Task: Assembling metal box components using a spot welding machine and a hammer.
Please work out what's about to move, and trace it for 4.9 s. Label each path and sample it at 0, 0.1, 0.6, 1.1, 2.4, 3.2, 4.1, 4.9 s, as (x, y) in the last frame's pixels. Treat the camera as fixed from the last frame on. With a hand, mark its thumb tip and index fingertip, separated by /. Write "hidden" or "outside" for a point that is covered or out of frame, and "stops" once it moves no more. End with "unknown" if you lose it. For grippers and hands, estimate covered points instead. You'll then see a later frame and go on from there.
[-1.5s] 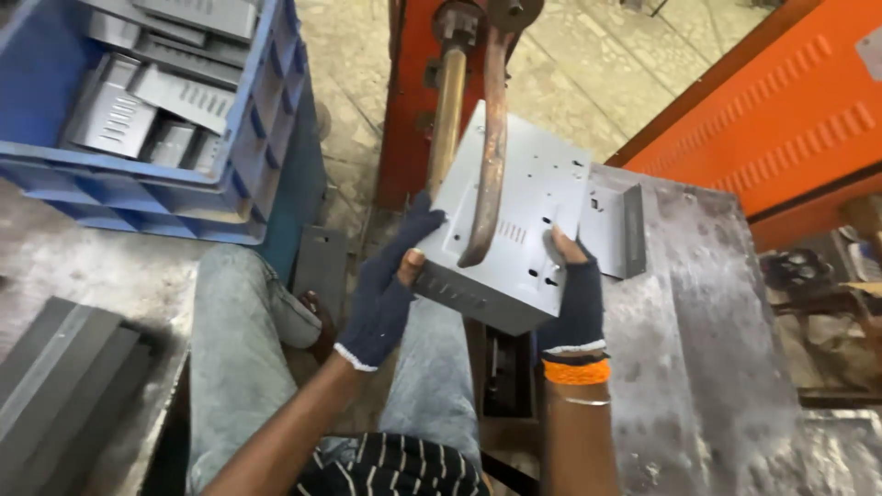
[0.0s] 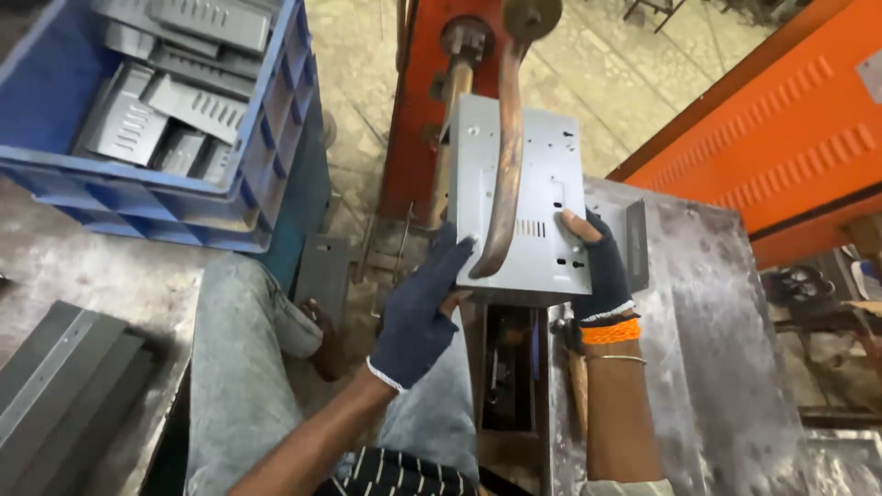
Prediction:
grey sheet-metal box with louvered end: (518, 200) (516, 200) (506, 204) (472, 202) (528, 217) (524, 263) (524, 254) (493, 326)
left hand: (461, 287)/(469, 240) (459, 299)/(465, 249) (431, 291)/(419, 238) (387, 284)/(387, 236) (458, 287)/(435, 251) (462, 279)/(457, 196) (463, 262)/(456, 196) (346, 279)/(400, 259)
right hand: (569, 212)/(550, 203) (565, 215)/(546, 204) (556, 227)/(535, 213) (525, 233)/(511, 213) (580, 241)/(556, 222) (504, 248)/(515, 259) (508, 245)/(515, 247) (494, 306)/(510, 331)

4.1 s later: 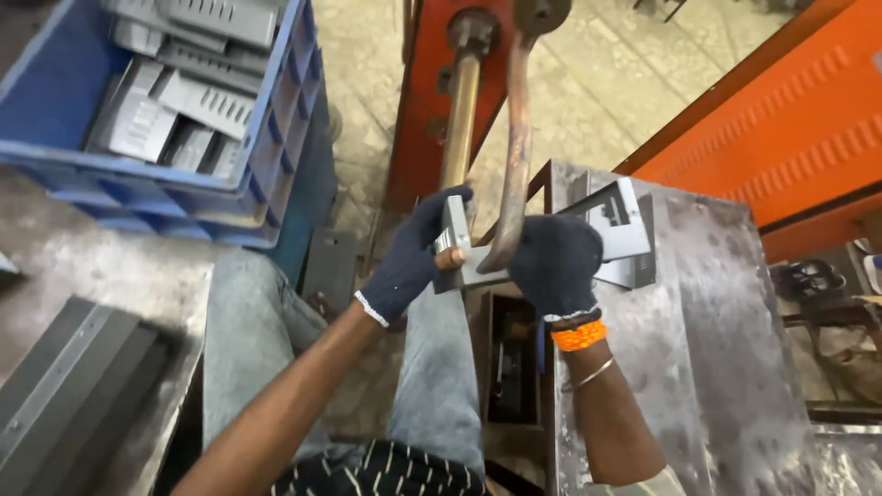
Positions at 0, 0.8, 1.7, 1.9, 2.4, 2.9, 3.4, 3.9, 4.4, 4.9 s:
grey sheet-metal box with louvered end: (531, 251) (499, 330) (516, 357) (517, 353) (521, 347) (471, 343) (401, 274) (397, 228) (408, 239) (413, 239)
ball-peen hammer with wooden handle: hidden hidden (556, 461) (571, 471) (480, 470) (597, 413) (596, 432) stops
left hand: (469, 259)/(461, 192) (351, 276)/(404, 255) (437, 331)/(415, 366) (438, 329)/(418, 367) (440, 325)/(421, 360) (422, 305)/(403, 342) (442, 240)/(402, 256) (438, 216)/(408, 227) (433, 228)/(420, 224) (451, 217)/(429, 215)
right hand: (514, 241)/(521, 243) (499, 304)/(515, 328) (561, 440)/(561, 445) (554, 471)/(542, 480) (463, 448)/(481, 426) (589, 406)/(598, 398) (494, 326)/(521, 258) (458, 287)/(498, 227) (483, 298)/(509, 232) (530, 270)/(501, 239)

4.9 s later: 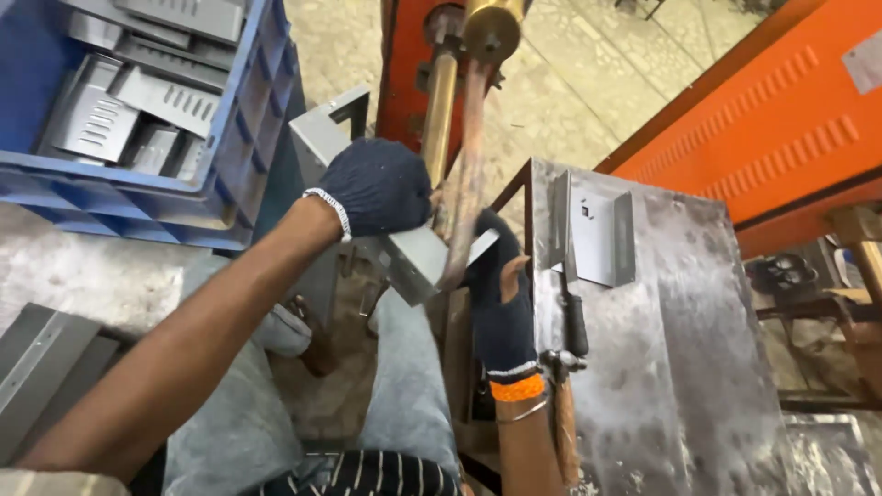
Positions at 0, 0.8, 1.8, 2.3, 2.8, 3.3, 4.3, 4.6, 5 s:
grey sheet-metal box with louvered end: (386, 220) (525, 436) (661, 417) stops
grey sheet-metal chassis with window flange: (39, 369) (39, 369) (39, 369) (32, 397) (214, 149) (315, 162) (415, 193) (630, 241) (534, 271)
small grey louvered panel: (173, 8) (173, 8) (173, 8) (173, 8) (173, 8) outside (157, 120) (323, 326) (346, 290)
left hand: (427, 200)/(405, 199) (570, 457)/(533, 455) (446, 327)/(451, 306) (45, 399)/(13, 378) outside (200, 26)/(200, 12) (128, 117)/(127, 122) (322, 319)/(327, 305) (336, 268)/(393, 277)
right hand: (506, 251)/(477, 222) (678, 380)/(636, 391) (473, 336)/(480, 322) (146, 348)/(130, 327) (214, 224)/(254, 206) (315, 222)/(342, 214) (406, 363)/(428, 319) (587, 435)/(583, 382) (554, 306)/(541, 273)

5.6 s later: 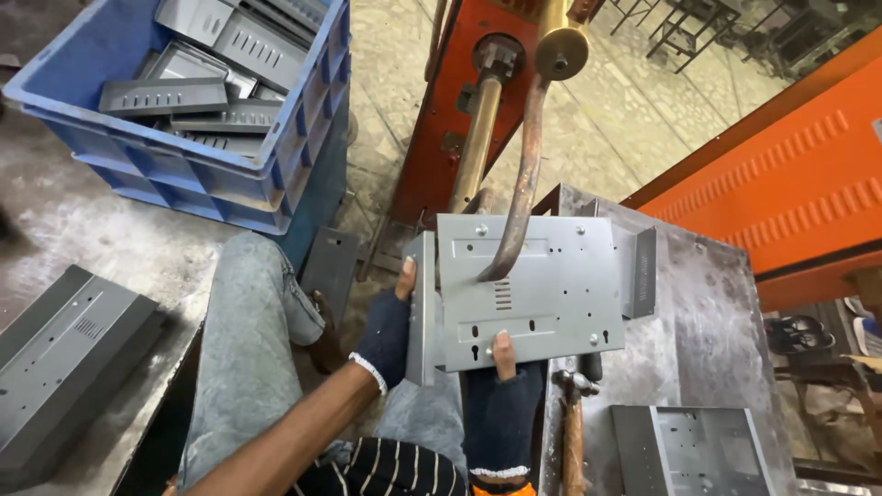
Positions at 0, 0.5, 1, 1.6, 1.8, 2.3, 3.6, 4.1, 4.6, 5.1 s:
grey sheet-metal chassis with window flange: (531, 289) (524, 279) (561, 227) (555, 203) (557, 209) (544, 231) (564, 213) (545, 200) (530, 188) (499, 196)
small grey louvered panel: (422, 309) (428, 279) (459, 237) (465, 211) (464, 219) (466, 286) (533, 301) (529, 294) (492, 282) (444, 279)
left hand: (403, 264)/(431, 294) (417, 238)/(453, 247) (476, 319)/(436, 205) (482, 285)/(444, 181) (479, 291)/(442, 187) (433, 227)/(439, 190) (481, 272)/(493, 249) (478, 291)/(463, 237) (433, 267)/(432, 221) (394, 252)/(394, 218)
right hand: (503, 337)/(520, 308) (506, 325)/(517, 297) (531, 272)/(536, 244) (530, 265)/(527, 246) (531, 262)/(527, 243) (557, 286)/(553, 256) (595, 246)/(578, 229) (574, 231)/(557, 221) (560, 226)/(546, 208) (539, 237)/(534, 216)

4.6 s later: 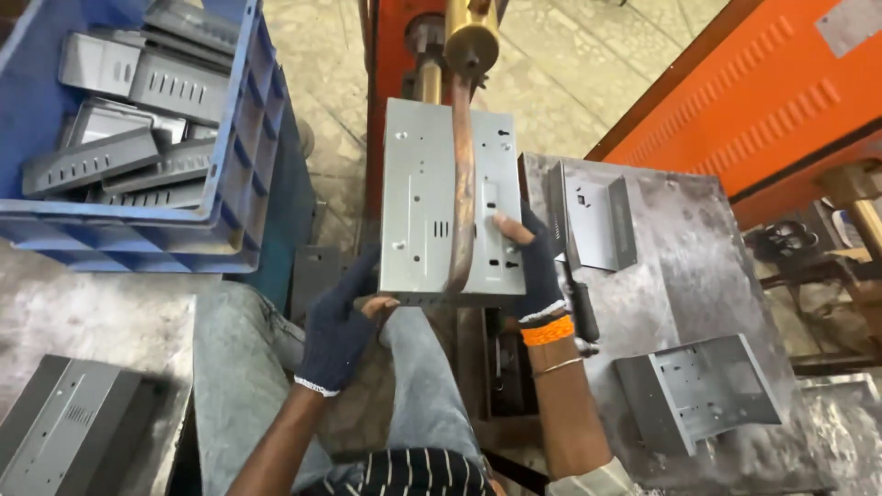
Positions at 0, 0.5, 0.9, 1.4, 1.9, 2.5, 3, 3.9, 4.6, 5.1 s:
ball-peen hammer with wooden handle: (590, 358) (590, 358) (590, 358) (590, 358) (590, 358) hidden hidden hidden (573, 401) (471, 495)
grey sheet-metal chassis with window flange: (452, 200) (422, 209) (465, 224) (494, 216) (454, 312) (506, 274) (510, 254) (497, 291) (484, 354) (484, 342)
small grey louvered panel: (448, 299) (400, 304) (452, 315) (494, 309) (413, 278) (416, 277) (420, 259) (402, 303) (484, 343) (484, 316)
left hand: (389, 294)/(377, 248) (347, 288)/(339, 253) (393, 293)/(384, 258) (437, 307)/(421, 270) (411, 259)/(373, 213) (426, 300)/(418, 212) (431, 290)/(429, 220) (342, 261)/(397, 247) (406, 337)/(417, 353) (406, 325)/(407, 354)
right hand: (505, 222)/(491, 205) (492, 235)/(484, 214) (522, 236)/(502, 215) (553, 235)/(532, 217) (486, 260)/(495, 246) (467, 260)/(486, 276) (472, 255)/(486, 266) (456, 281)/(470, 293) (557, 382)/(576, 389) (470, 441)/(478, 432)

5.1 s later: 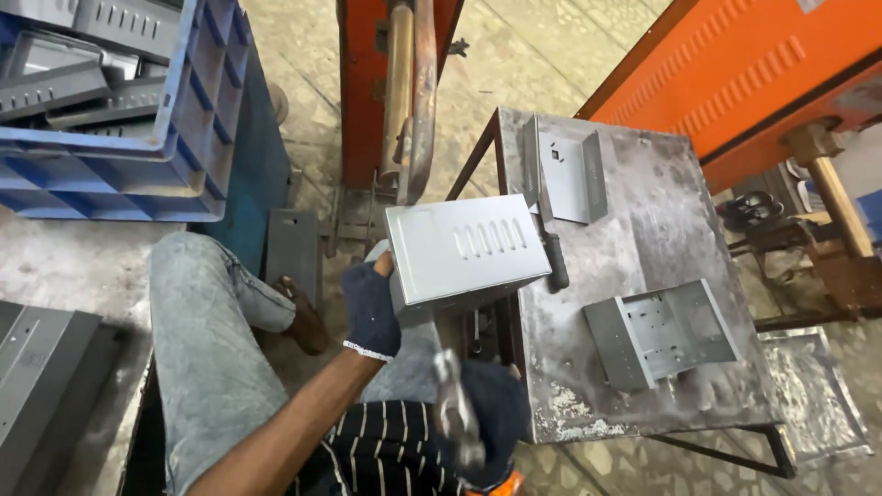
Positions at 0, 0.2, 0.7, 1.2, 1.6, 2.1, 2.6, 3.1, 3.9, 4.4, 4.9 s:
ball-peen hammer with wooden handle: (455, 413) (426, 363) (550, 322) (559, 340) stops
grey sheet-metal chassis with window flange: (469, 273) (469, 274) (397, 276) (343, 171) (327, 146) (335, 151) (355, 130) (341, 151) (710, 314) (671, 347) (611, 293)
small grey louvered panel: (469, 248) (470, 248) (463, 264) (444, 201) (433, 177) (440, 172) (451, 154) (443, 180) (747, 380) (606, 346) (566, 322)
left hand: (392, 256)/(393, 285) (389, 259)/(393, 290) (378, 241)/(370, 278) (391, 172)/(370, 186) (381, 165)/(364, 176) (390, 173)/(374, 177) (409, 142)/(390, 150) (393, 157)/(381, 158) (628, 402)/(653, 393) (620, 405)/(629, 399) (372, 281)/(389, 253)
right hand: (454, 359)/(462, 352) (415, 353)/(430, 344) (538, 310)/(546, 298) (444, 221)/(464, 172) (410, 212)/(433, 155) (419, 213)/(438, 162) (475, 154)/(461, 125) (471, 186)/(450, 170) (814, 368)/(752, 366) (674, 389)/(659, 413) (431, 289)/(438, 286)

